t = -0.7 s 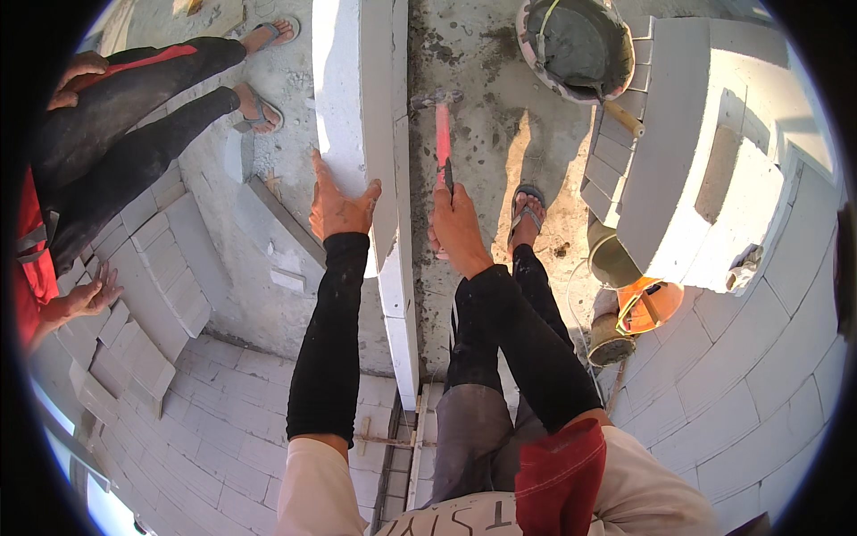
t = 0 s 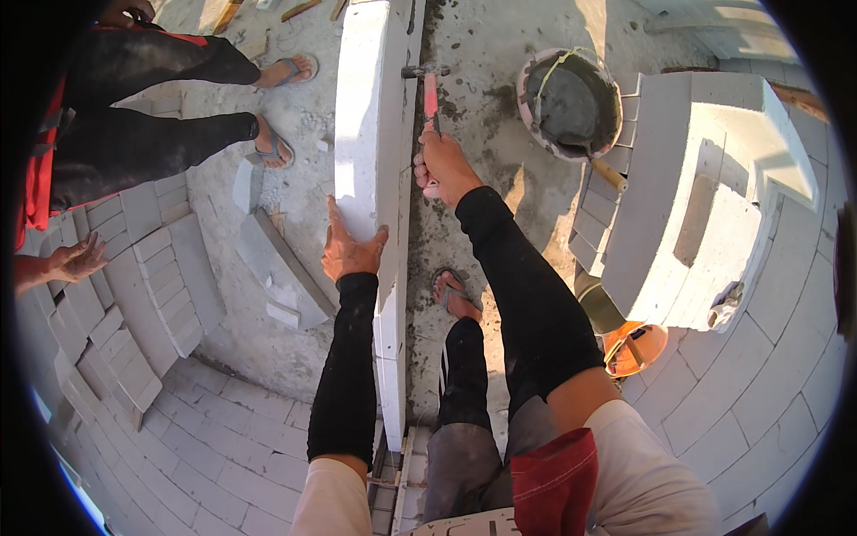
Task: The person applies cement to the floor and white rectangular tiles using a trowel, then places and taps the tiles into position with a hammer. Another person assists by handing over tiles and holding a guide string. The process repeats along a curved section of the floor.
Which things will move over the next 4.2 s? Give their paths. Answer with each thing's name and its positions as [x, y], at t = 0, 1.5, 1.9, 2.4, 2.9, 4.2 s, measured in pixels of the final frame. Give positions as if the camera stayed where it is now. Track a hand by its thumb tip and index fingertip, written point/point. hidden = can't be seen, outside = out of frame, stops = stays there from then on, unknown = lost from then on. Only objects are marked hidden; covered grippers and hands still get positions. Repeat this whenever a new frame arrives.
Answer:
hammer with red and black handle: [431, 105] [446, 197] [409, 150] [433, 86] [459, 351] [397, 156]
right hand: [425, 131]/[426, 143] [462, 265]/[469, 242] [467, 206]/[474, 179] [441, 124]/[455, 104] [488, 377]/[494, 363] [437, 256]/[450, 231]

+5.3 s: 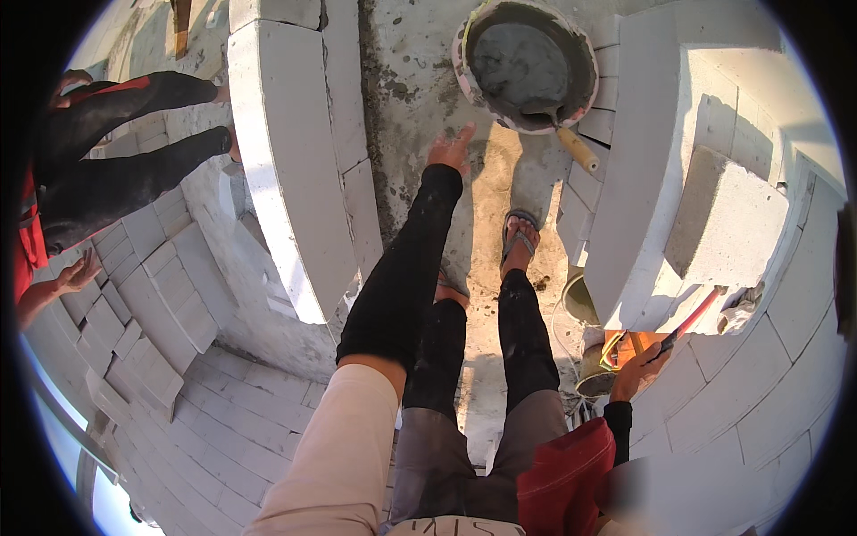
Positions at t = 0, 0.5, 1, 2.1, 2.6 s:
hammer with red and black handle: [688, 322] [705, 300] stops
trowel with wooden handle: [558, 127] [558, 127] [544, 192] [513, 271] [416, 309]
pink cement bucket: [526, 64] [530, 74] [493, 153] [474, 239] [474, 239]
left hand: [465, 124]/[450, 133] [491, 100]/[484, 104] [482, 186]/[482, 191] [446, 303]/[455, 292] [401, 388]/[388, 387]
right hand: [660, 343]/[669, 339] [639, 291]/[649, 266] [561, 203]/[566, 202] [542, 290]/[546, 271] [440, 333]/[444, 316]

